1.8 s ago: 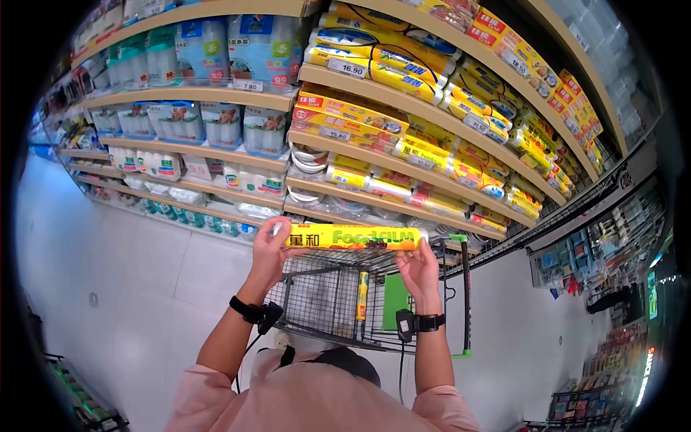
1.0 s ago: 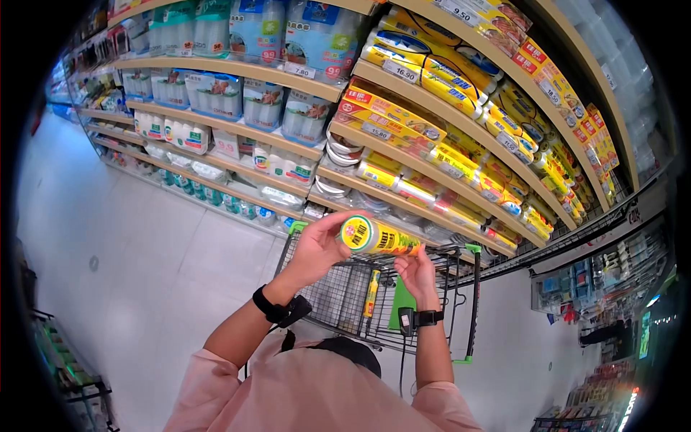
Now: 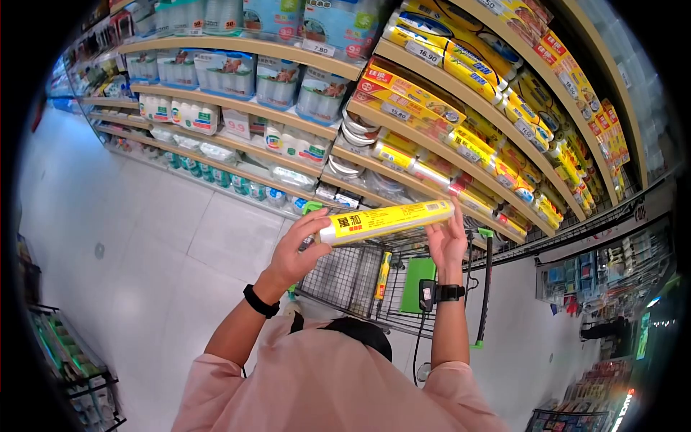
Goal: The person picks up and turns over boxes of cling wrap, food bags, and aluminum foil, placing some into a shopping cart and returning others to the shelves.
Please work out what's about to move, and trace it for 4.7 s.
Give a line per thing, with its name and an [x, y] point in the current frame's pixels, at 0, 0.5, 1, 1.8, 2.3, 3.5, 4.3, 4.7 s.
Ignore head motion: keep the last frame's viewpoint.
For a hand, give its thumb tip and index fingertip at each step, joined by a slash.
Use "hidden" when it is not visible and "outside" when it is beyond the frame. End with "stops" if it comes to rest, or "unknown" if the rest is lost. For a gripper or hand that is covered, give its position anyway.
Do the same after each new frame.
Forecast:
yellow FoodFilm bag roll: [387, 220] [379, 224] [419, 249] [486, 292] [484, 294] [478, 297] [453, 280] [474, 300]
wire shopping cart with green trim: [378, 276] [378, 276] [378, 276] [378, 276] [378, 276] [378, 276] [397, 267] [419, 275]
left hand: [325, 246]/[327, 240] [320, 233]/[313, 210] [357, 223]/[361, 237] [455, 265]/[453, 283] [455, 266]/[454, 287] [455, 285]/[451, 275] [426, 264]/[422, 257] [456, 292]/[452, 284]
right hand: [455, 215]/[454, 197] [457, 223]/[445, 206] [470, 254]/[466, 253] [520, 291]/[506, 303] [516, 298]/[506, 297] [502, 308]/[501, 297] [484, 321]/[486, 325] [497, 325]/[498, 329]

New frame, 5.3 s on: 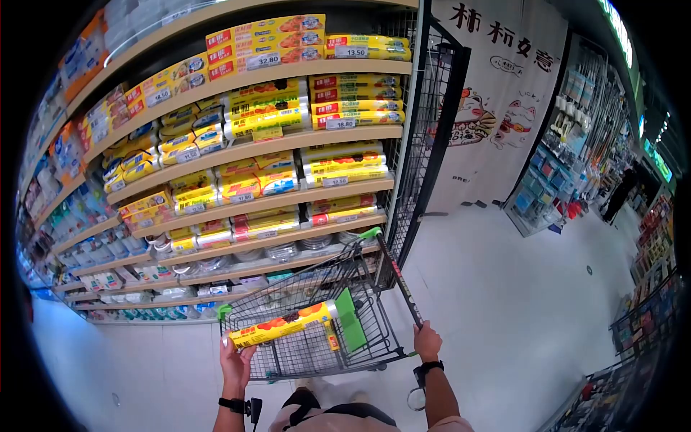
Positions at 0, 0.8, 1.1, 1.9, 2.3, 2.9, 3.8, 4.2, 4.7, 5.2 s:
yellow FoodFilm bag roll: [283, 325] [304, 261] [309, 255] [356, 262] [313, 271] [320, 259] [387, 237] [406, 238] [387, 230] [365, 196]
wire shopping cart with green trim: [318, 324] [353, 309] stops
left hand: [226, 338]/[231, 330] [251, 265]/[258, 260] [258, 253]/[266, 257] [312, 281]/[331, 289] [301, 271]/[290, 252] [263, 254]/[282, 256] [349, 269]/[340, 253] [395, 268]/[377, 246] [354, 225]/[339, 211] [313, 196]/[312, 197]
right hand: [415, 327]/[425, 329] [445, 316]/[456, 316] [450, 315]/[461, 314] [333, 279]/[331, 258] [335, 290]/[336, 270] [369, 255]/[372, 239] [391, 250]/[387, 242] [411, 268]/[408, 241] [414, 243]/[419, 224] [404, 202]/[411, 198]

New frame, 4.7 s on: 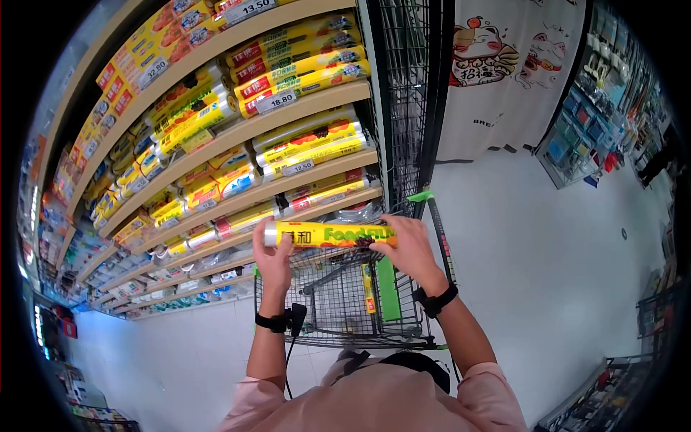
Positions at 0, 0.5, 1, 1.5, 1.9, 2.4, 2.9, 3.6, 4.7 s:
yellow FoodFilm bag roll: [333, 234] [314, 185] [302, 137] [304, 128] stops
left hand: [286, 235]/[271, 217] [250, 196]/[254, 194] [250, 167]/[240, 158] [258, 148]/[260, 153] [260, 147]/[261, 153] [255, 162]/[248, 153] [312, 285]/[313, 282] [313, 307]/[313, 305] [295, 288]/[297, 284]
right hand: [378, 244]/[386, 216] [367, 183]/[380, 175] [346, 140]/[358, 119] [337, 122]/[349, 115] [338, 131]/[349, 114] [360, 208]/[360, 204] [379, 292]/[380, 293] [365, 309]/[373, 305] [358, 298]/[359, 307]

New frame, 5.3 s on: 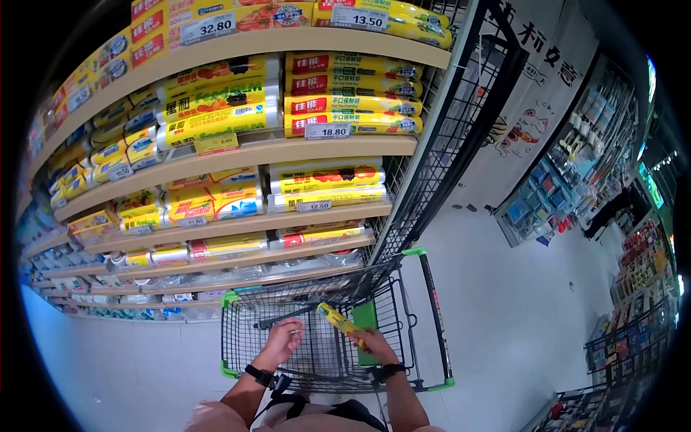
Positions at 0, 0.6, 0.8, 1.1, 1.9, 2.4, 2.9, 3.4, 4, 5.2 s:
yellow Glad food bag roll: [342, 324] [323, 358] [302, 357] [258, 348] [191, 306] [247, 272] [215, 292] [225, 288] [243, 282] outside
left hand: [297, 325]/[298, 321] [270, 367]/[270, 355] [247, 377]/[248, 366] [191, 365]/[199, 351] [135, 309]/[143, 304] [211, 324]/[221, 313] [154, 283]/[159, 267] [145, 286]/[164, 276] [165, 272]/[180, 278] [256, 75]/[250, 38]
right hand: [354, 333]/[354, 335] [366, 357]/[361, 343] [356, 347]/[349, 331] [315, 337]/[310, 323] [238, 297]/[238, 287] [217, 321]/[220, 301] [257, 327]/[263, 288] [285, 292]/[290, 276] [308, 309]/[317, 272] [414, 3]/outside

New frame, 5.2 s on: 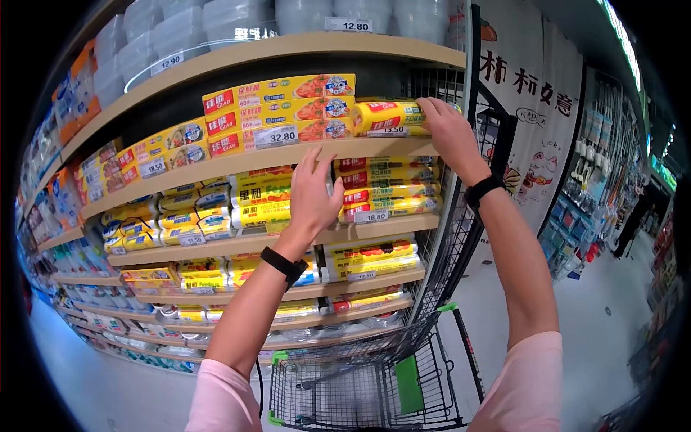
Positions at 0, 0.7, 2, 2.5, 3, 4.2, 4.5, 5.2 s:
yellow Glad food bag roll: [397, 111] [386, 91] [384, 97] [384, 97] [384, 97] [384, 97] [384, 97] hidden
wire shopping cart with green trim: [367, 380] [367, 380] [367, 380] [367, 380] [368, 388] [344, 404] [322, 413] [262, 413]
left hand: [339, 179]/[331, 151] [351, 172]/[325, 139] [314, 259]/[307, 232] [270, 414]/[270, 405] outside outside outside outside
right hand: [432, 120]/[424, 102] [410, 90]/[401, 82] [414, 246]/[416, 245] [418, 414]/[422, 407] [470, 416]/[484, 399] outside/[453, 427] outside outside

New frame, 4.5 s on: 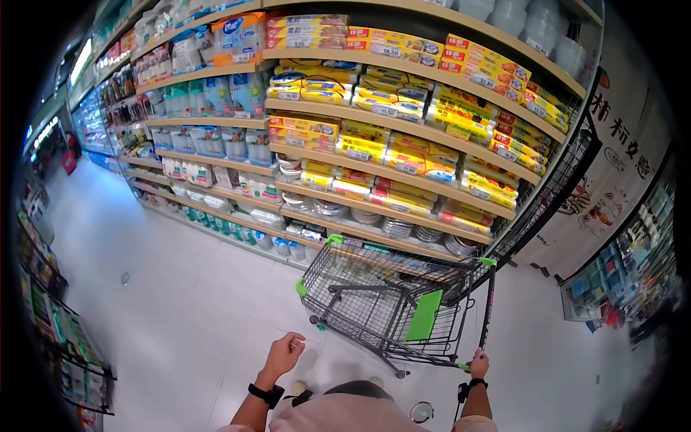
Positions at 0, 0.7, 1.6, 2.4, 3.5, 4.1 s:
wire shopping cart with green trim: [394, 307] [342, 289] [318, 268] [270, 214] stops
left hand: [303, 345]/[302, 340] [231, 322]/[233, 319] [219, 192]/[214, 204] [269, 197]/[274, 200] [234, 123]/[237, 128] [238, 119]/[240, 127]
right hand: [479, 348]/[479, 354] [425, 330]/[423, 340] [393, 313]/[397, 324] [311, 149]/[311, 150] [223, 171]/[230, 174] [218, 159]/[228, 163]

